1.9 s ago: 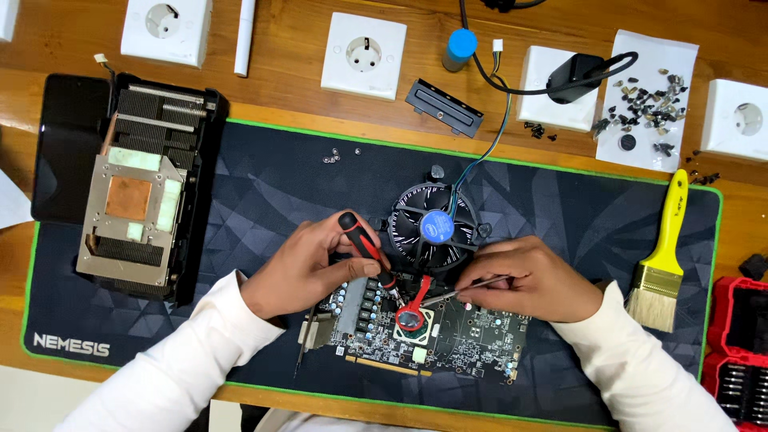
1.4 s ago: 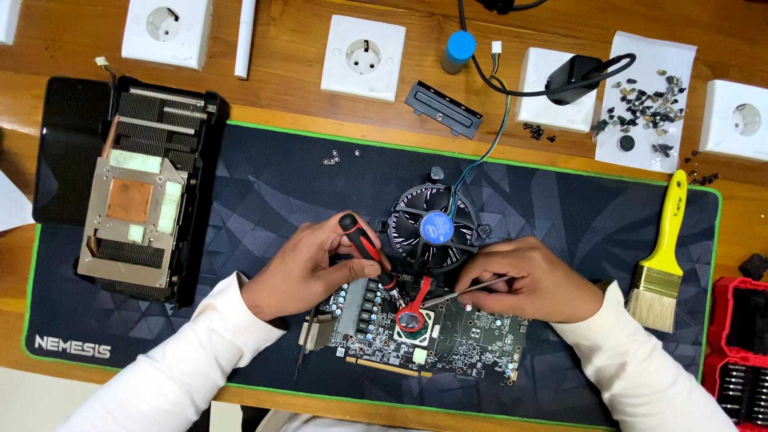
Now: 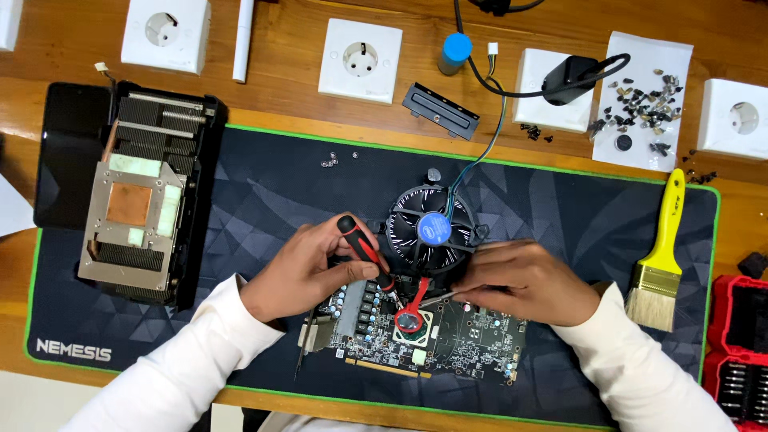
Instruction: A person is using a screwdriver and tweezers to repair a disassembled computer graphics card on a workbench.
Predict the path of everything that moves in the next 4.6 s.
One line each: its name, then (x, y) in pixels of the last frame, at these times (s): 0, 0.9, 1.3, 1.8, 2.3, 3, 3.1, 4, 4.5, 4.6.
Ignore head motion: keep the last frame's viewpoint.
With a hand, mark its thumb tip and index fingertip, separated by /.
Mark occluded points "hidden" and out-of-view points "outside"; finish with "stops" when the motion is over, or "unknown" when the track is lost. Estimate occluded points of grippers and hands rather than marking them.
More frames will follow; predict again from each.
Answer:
red and black screwdriver: (368, 256) (369, 256) (370, 255) (370, 255) (356, 256) (244, 274) (225, 294) (355, 298) (361, 309) (357, 312)
thin metal tweezers: (456, 293) (452, 294) (450, 293) (452, 294) (462, 291) (458, 294) (458, 295) (462, 292) (476, 297) (497, 297)
left hand: (376, 269)/(381, 249) (375, 268)/(380, 248) (376, 269)/(381, 250) (376, 269)/(381, 248) (366, 270)/(364, 245) (222, 317)/(265, 327) (209, 319)/(248, 295) (381, 310)/(380, 308) (383, 322)/(378, 310) (381, 321)/(376, 312)
right hand: (453, 288)/(450, 297) (455, 291)/(450, 293) (451, 287)/(447, 290) (452, 289)/(453, 295) (454, 294)/(451, 294) (459, 301)/(457, 292) (460, 299)/(457, 293) (459, 292)/(461, 296) (481, 295)/(480, 293) (510, 305)/(504, 299)

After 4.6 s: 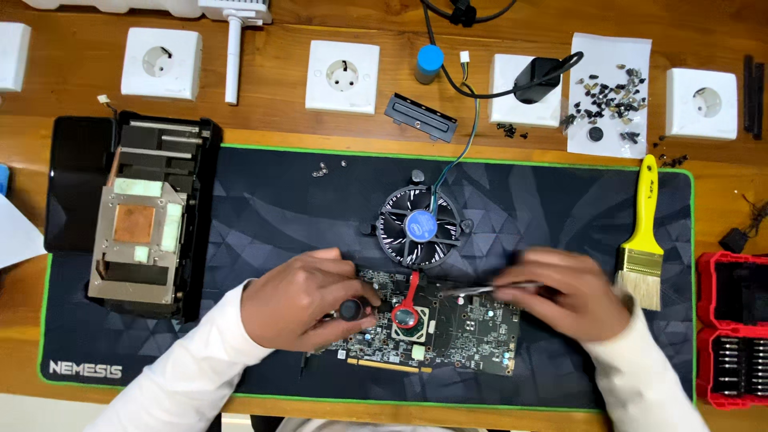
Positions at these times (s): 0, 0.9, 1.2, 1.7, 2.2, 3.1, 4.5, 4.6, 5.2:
red and black screwdriver: (353, 310) (264, 369) (247, 368) (197, 381) (211, 365) (303, 357) (262, 286) (264, 266) (327, 282)
thin metal tweezers: (486, 288) (536, 369) (532, 382) (574, 373) (604, 344) (518, 228) (574, 235) (578, 236) (491, 275)
left hand: (376, 317)/(371, 309) (277, 406)/(296, 386) (263, 384)/(250, 340) (229, 387)/(247, 377) (169, 421)/(232, 324) (310, 356)/(321, 360) (315, 278)/(292, 293) (329, 255)/(311, 275) (359, 289)/(364, 277)
right hand: (499, 294)/(493, 289) (508, 409)/(493, 392) (511, 413)/(501, 411) (550, 390)/(591, 404) (577, 341)/(591, 333) (511, 242)/(514, 278) (639, 221)/(550, 256) (612, 184)/(546, 260) (462, 304)/(464, 293)

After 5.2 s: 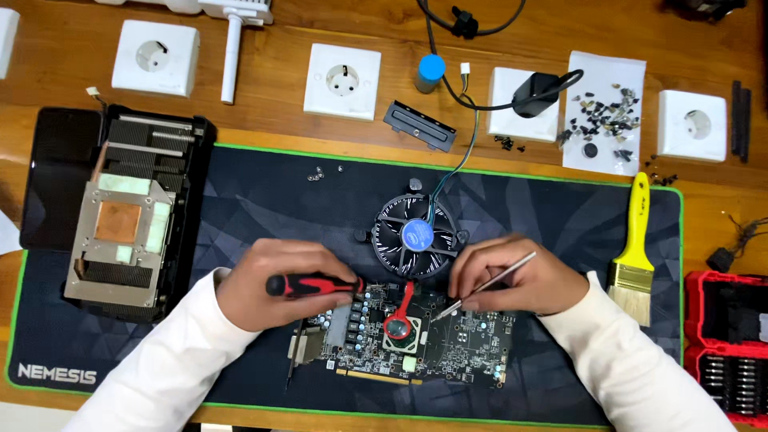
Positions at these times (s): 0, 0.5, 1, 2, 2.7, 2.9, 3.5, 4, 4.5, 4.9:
red and black screwdriver: (319, 286) (332, 287) (335, 288) (330, 384) (326, 378) (326, 377) (315, 400) outside (367, 424) (365, 421)
thin metal tweezers: (486, 284) (469, 289) (464, 290) (411, 397) (410, 390) (410, 390) (460, 422) (491, 285) (466, 295) (465, 286)
left hand: (352, 294)/(358, 282) (358, 303)/(363, 290) (361, 310)/(368, 293) (342, 373)/(369, 361) (346, 373)/(366, 356) (347, 371)/(366, 355) (348, 378)/(354, 367) outside/(390, 412) (385, 413)/(390, 385) (382, 412)/(385, 391)
right hand: (456, 313)/(458, 301) (449, 303)/(452, 299) (444, 303)/(448, 299) outside/(405, 408) (409, 425)/(395, 396) (413, 427)/(401, 396) (454, 430)/(435, 406) (481, 303)/(484, 300) (455, 315)/(459, 310) (455, 304)/(457, 300)

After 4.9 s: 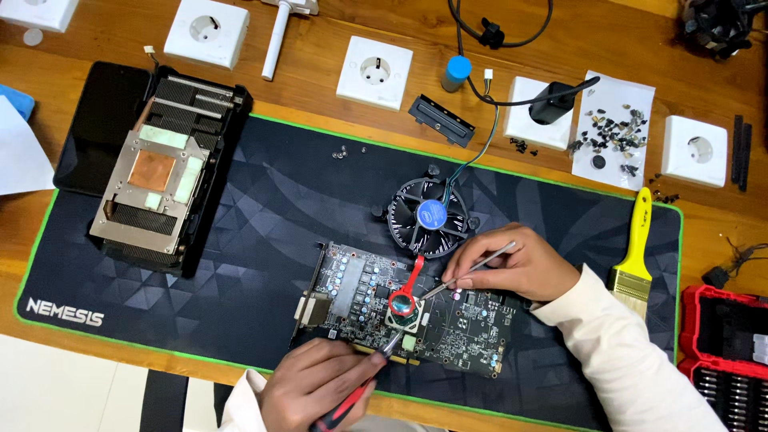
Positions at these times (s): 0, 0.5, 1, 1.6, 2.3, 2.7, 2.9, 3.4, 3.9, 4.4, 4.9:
red and black screwdriver: (360, 388) (351, 377) (352, 375) (354, 372) (333, 220) (358, 230) (362, 233) (364, 237) (366, 240) (366, 244) (326, 229)
thin metal tweezers: (469, 270) (464, 269) (464, 269) (462, 271) (471, 373) (459, 415) (437, 393) (423, 367) (418, 361) (417, 359) (486, 373)
left hand: (377, 382)/(383, 360) (370, 374)/(372, 348) (373, 367)/(376, 345) (371, 364)/(375, 344) (344, 236)/(352, 229) (368, 242)/(363, 235) (370, 247)/(364, 237) (376, 252)/(367, 245) (375, 257)/(371, 248) (376, 261)/(367, 252) (345, 241)/(338, 220)
right hand: (458, 285)/(461, 283) (454, 283)/(459, 278) (453, 284)/(456, 278) (449, 287)/(453, 283) (475, 396)/(479, 371) outside/(454, 417) (443, 420)/(444, 403) (428, 410)/(430, 377) (426, 398)/(420, 369) (438, 382)/(419, 366) (491, 412)/(489, 393)

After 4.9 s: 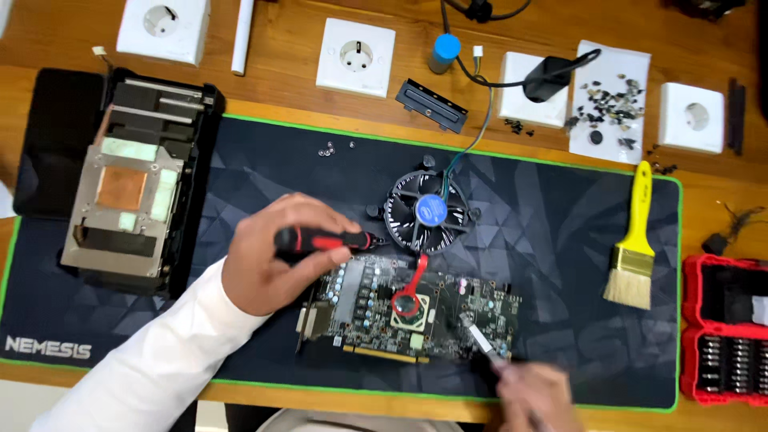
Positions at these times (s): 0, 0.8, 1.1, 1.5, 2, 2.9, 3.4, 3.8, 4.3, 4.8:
red and black screwdriver: (326, 241) (356, 264) (360, 253) stops
thin metal tweezers: (494, 359) (466, 258) (464, 265) (461, 266) (461, 265) (466, 269) stops
left hand: (348, 252)/(339, 230) (368, 279)/(367, 264) (370, 272)/(370, 253) (372, 273)/(374, 253) (373, 274)/(373, 257) (372, 269)/(371, 247) (374, 268)/(376, 251) stops
right hand: (503, 396)/(500, 379) (463, 262)/(455, 259) (455, 273)/(447, 272) (455, 276)/(446, 276) (456, 272)/(446, 273) (461, 278)/(455, 278) (460, 274)/(456, 279) stops

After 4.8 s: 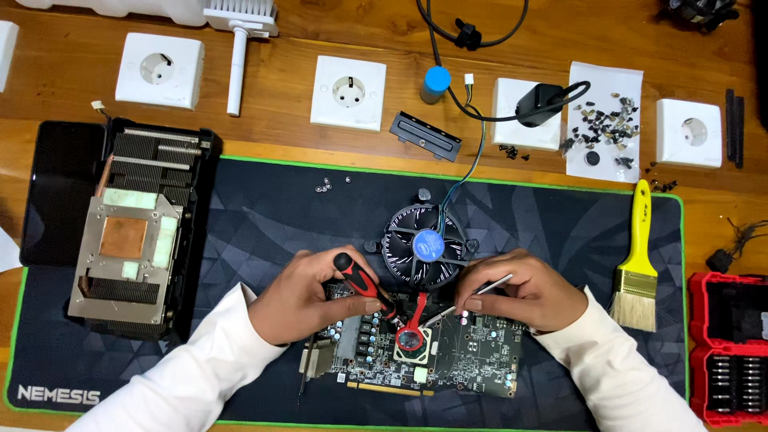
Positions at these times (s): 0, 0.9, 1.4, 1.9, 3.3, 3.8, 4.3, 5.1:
red and black screwdriver: (366, 287) (360, 283) (316, 274) (316, 268) (325, 270) (325, 270) (326, 270) (347, 276)
thin metal tweezers: (469, 299) (476, 292) (556, 262) (610, 228) (568, 227) (583, 224) (569, 209) (566, 238)
left hand: (379, 301)/(381, 282) (371, 297)/(371, 278) (329, 290)/(321, 266) (331, 284)/(321, 265) (342, 286)/(336, 261) (337, 284)/(329, 266) (337, 286)/(330, 270) (360, 293)/(353, 282)
right hand: (460, 303)/(458, 308) (475, 292)/(470, 298) (603, 254)/(574, 210) (625, 260)/(602, 204) (542, 227)/(540, 237) (559, 247)/(577, 223) (547, 222)/(544, 214) (555, 263)/(540, 262)

